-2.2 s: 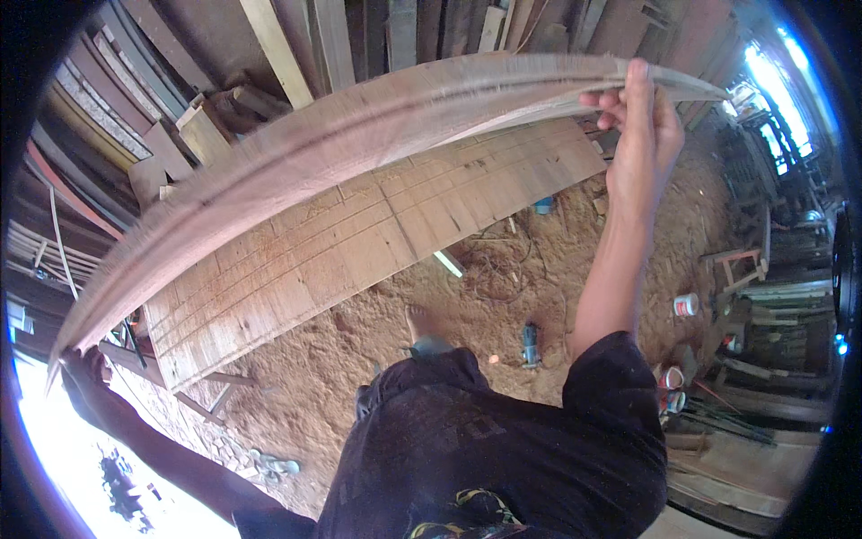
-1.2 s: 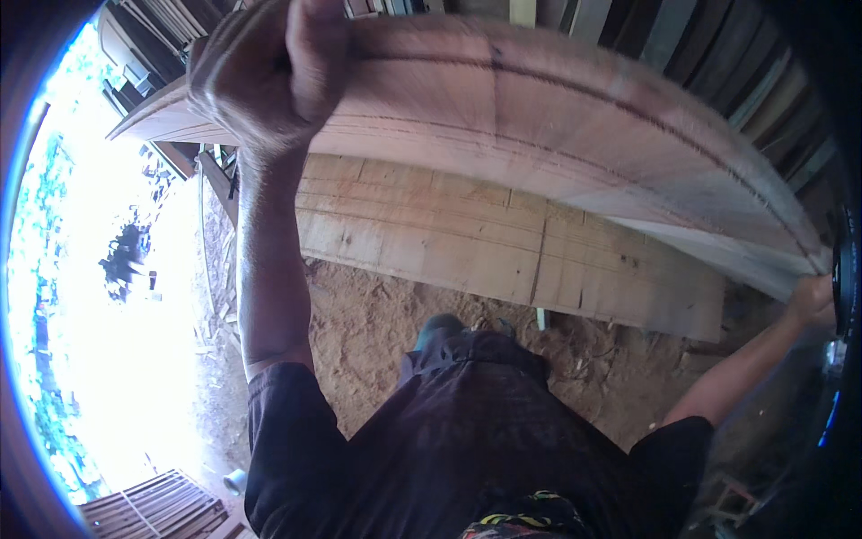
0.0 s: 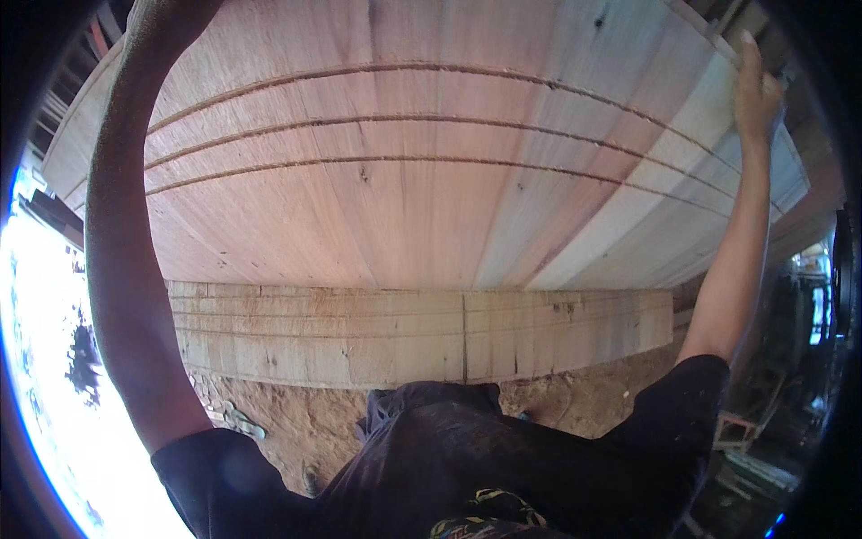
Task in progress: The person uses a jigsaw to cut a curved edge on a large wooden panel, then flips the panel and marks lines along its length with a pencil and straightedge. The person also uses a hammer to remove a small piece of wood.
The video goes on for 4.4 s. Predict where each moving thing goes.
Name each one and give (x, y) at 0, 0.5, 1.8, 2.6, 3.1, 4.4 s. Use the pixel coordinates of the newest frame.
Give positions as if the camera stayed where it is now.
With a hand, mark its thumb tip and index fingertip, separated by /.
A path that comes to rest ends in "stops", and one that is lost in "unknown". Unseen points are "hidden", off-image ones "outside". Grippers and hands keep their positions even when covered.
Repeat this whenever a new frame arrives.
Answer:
large grooved wooden panel: (424, 168) (372, 200) (409, 178) (413, 211) (422, 268) (372, 283)
left hand: outside (169, 78)/(136, 40) (305, 8)/outside (385, 37)/(358, 28) (382, 88)/(369, 83) (289, 410)/(280, 431)

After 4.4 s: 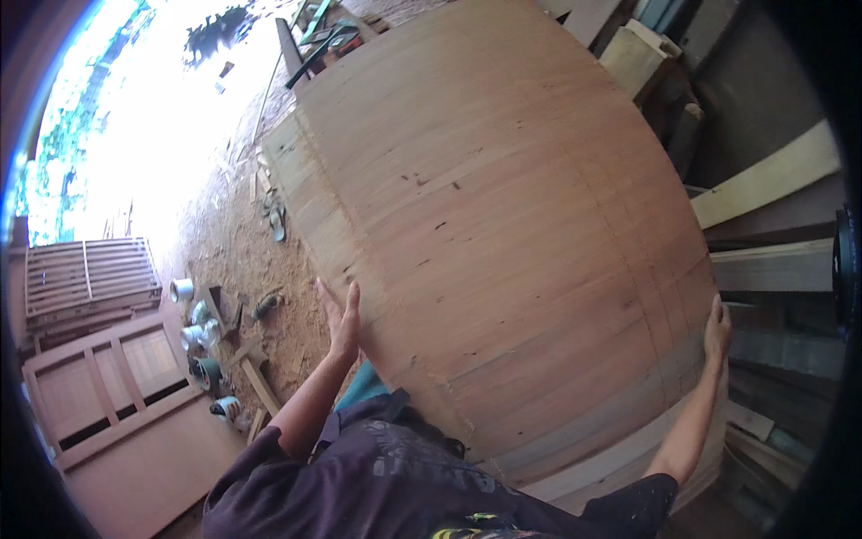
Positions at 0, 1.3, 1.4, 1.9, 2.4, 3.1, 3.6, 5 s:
large grooved wooden panel: (519, 276) (510, 275) (506, 275) (520, 299) (568, 280) stops
left hand: (354, 283)/(321, 279) (361, 289)/(377, 296) (361, 287)/(371, 298) (357, 280)/(371, 282) (403, 387)/(402, 386) outside outside (227, 205)/(231, 198)
right hand: (716, 291)/(721, 299) (637, 211)/(659, 215) (635, 212)/(656, 217) (570, 315)/(599, 303) (438, 457)/(455, 458) (399, 442)/(397, 441) (439, 442)/(437, 437) (307, 206)/(313, 214)

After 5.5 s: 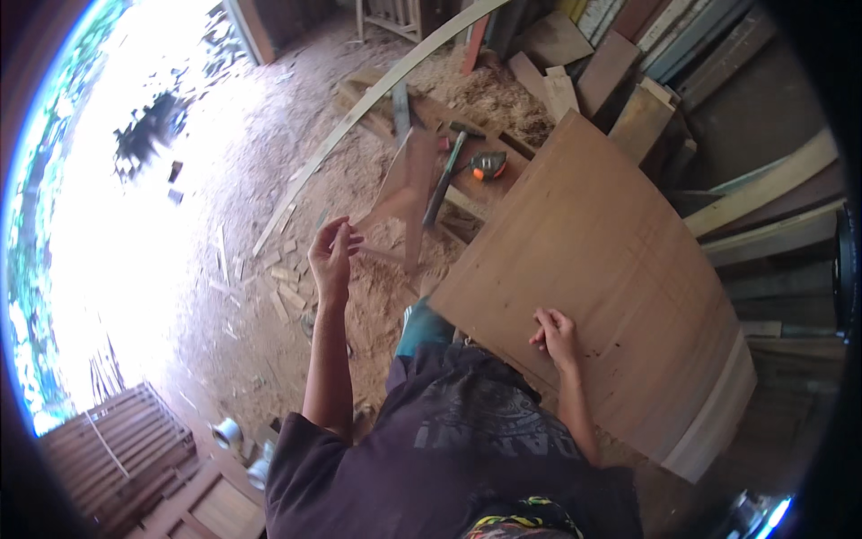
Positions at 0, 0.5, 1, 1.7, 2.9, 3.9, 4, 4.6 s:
long thin wooden straightedge strip: (357, 110) (357, 110) (357, 110) (357, 110) (407, 15) (686, 316) (685, 335) (621, 400)
dark blue pencil: hidden (426, 132) (428, 123) (515, 167) (547, 337) (586, 450) (585, 450) hidden
left hand: (345, 226)/(349, 219) (417, 130)/(422, 120) (415, 125)/(420, 118) (511, 170)/(524, 153) (330, 138)/(320, 122) (652, 364)/(662, 342) (648, 380)/(657, 362) (584, 406)/(596, 373)
right hand: (539, 311)/(534, 322) (550, 316)/(544, 334) (549, 315)/(543, 336) (537, 238)/(515, 241) (543, 321)/(527, 323) (592, 442)/(592, 434) (595, 441)/(596, 433) (620, 408)/(604, 396)

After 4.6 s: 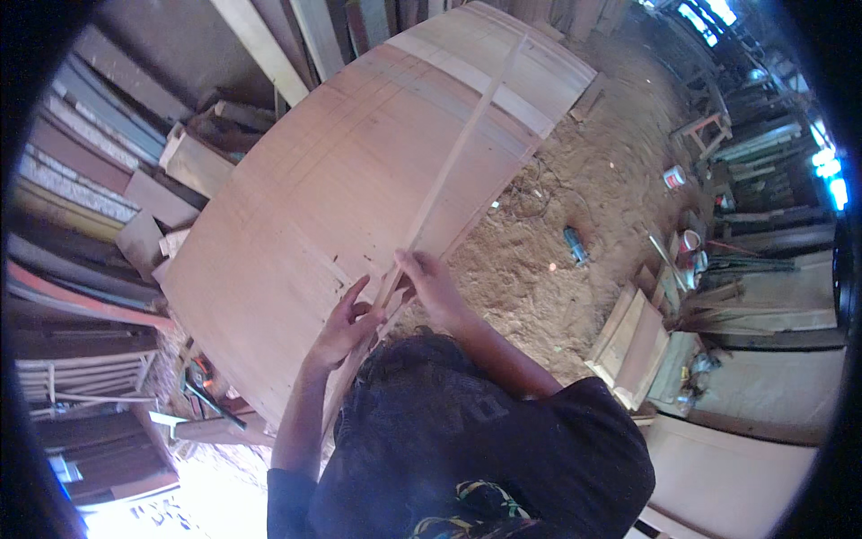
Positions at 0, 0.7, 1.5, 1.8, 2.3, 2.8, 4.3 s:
long thin wooden straightedge strip: (418, 229) (360, 226) (293, 184) (281, 210) (260, 204) (273, 177) (273, 173)
dark blue pencil: hidden hidden (411, 122) (328, 155) (332, 122) (326, 120) (324, 124)
left hand: (382, 315)/(366, 280) (297, 449)/(283, 435) (292, 241)/(257, 229) (228, 348)/(206, 359) (194, 316)/(189, 324) (197, 299)/(198, 306) (194, 301)/(193, 310)
right hand: (401, 254)/(394, 268) (416, 107)/(413, 128) (392, 123)/(396, 117) (326, 181)/(312, 161) (329, 140)/(318, 130) (323, 133)/(312, 126) (319, 132)/(311, 126)

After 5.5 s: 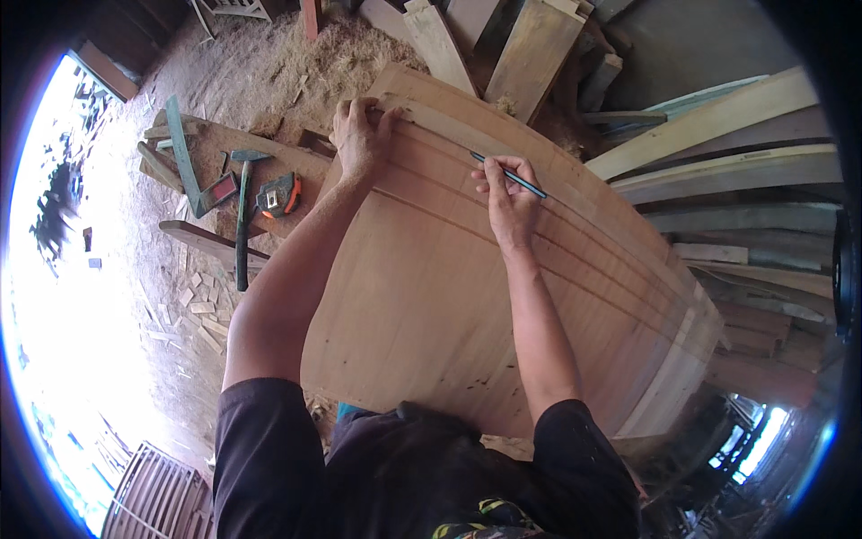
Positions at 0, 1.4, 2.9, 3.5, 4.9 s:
long thin wooden straightedge strip: (539, 172) (529, 159) (612, 219) (610, 217) (630, 243)
dark blue pencil: (509, 175) (491, 176) (586, 245) (566, 230) (575, 287)
left hand: (398, 112)/(374, 104) (394, 112)/(369, 103) (377, 108)/(351, 101) (374, 109)/(348, 101) (374, 104)/(347, 96)
right hand: (488, 162)/(488, 156) (470, 157)/(474, 154) (568, 221)/(570, 218) (551, 208)/(554, 206) (564, 263)/(566, 257)

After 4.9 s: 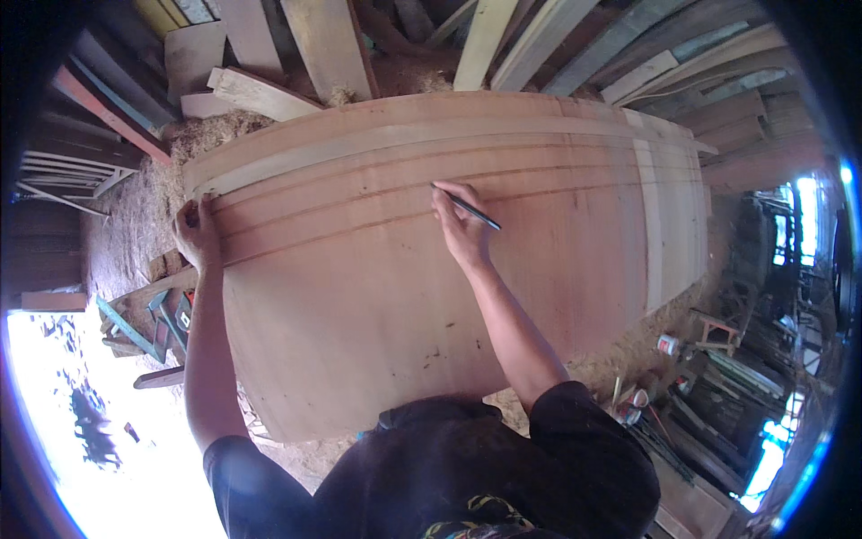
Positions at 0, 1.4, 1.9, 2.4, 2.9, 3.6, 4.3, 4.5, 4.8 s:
long thin wooden straightedge strip: (465, 127) (571, 131) stops
dark blue pencil: (467, 206) (501, 148) (501, 149) (501, 150) (514, 159) (606, 167) (573, 136) stops
left hand: (207, 196)/(191, 205) (383, 259)/(352, 237) (383, 259)/(350, 237) (382, 259)/(351, 237) (385, 259)/(352, 237) (473, 255)/(452, 228) (477, 265)/(454, 239) (476, 266)/(453, 240) unknown
right hand: (437, 193)/(438, 185) (480, 140)/(480, 136) (480, 141)/(481, 135) (479, 142)/(480, 137) (490, 146)/(489, 139) (583, 157)/(581, 154) (552, 132)/(551, 129) stops

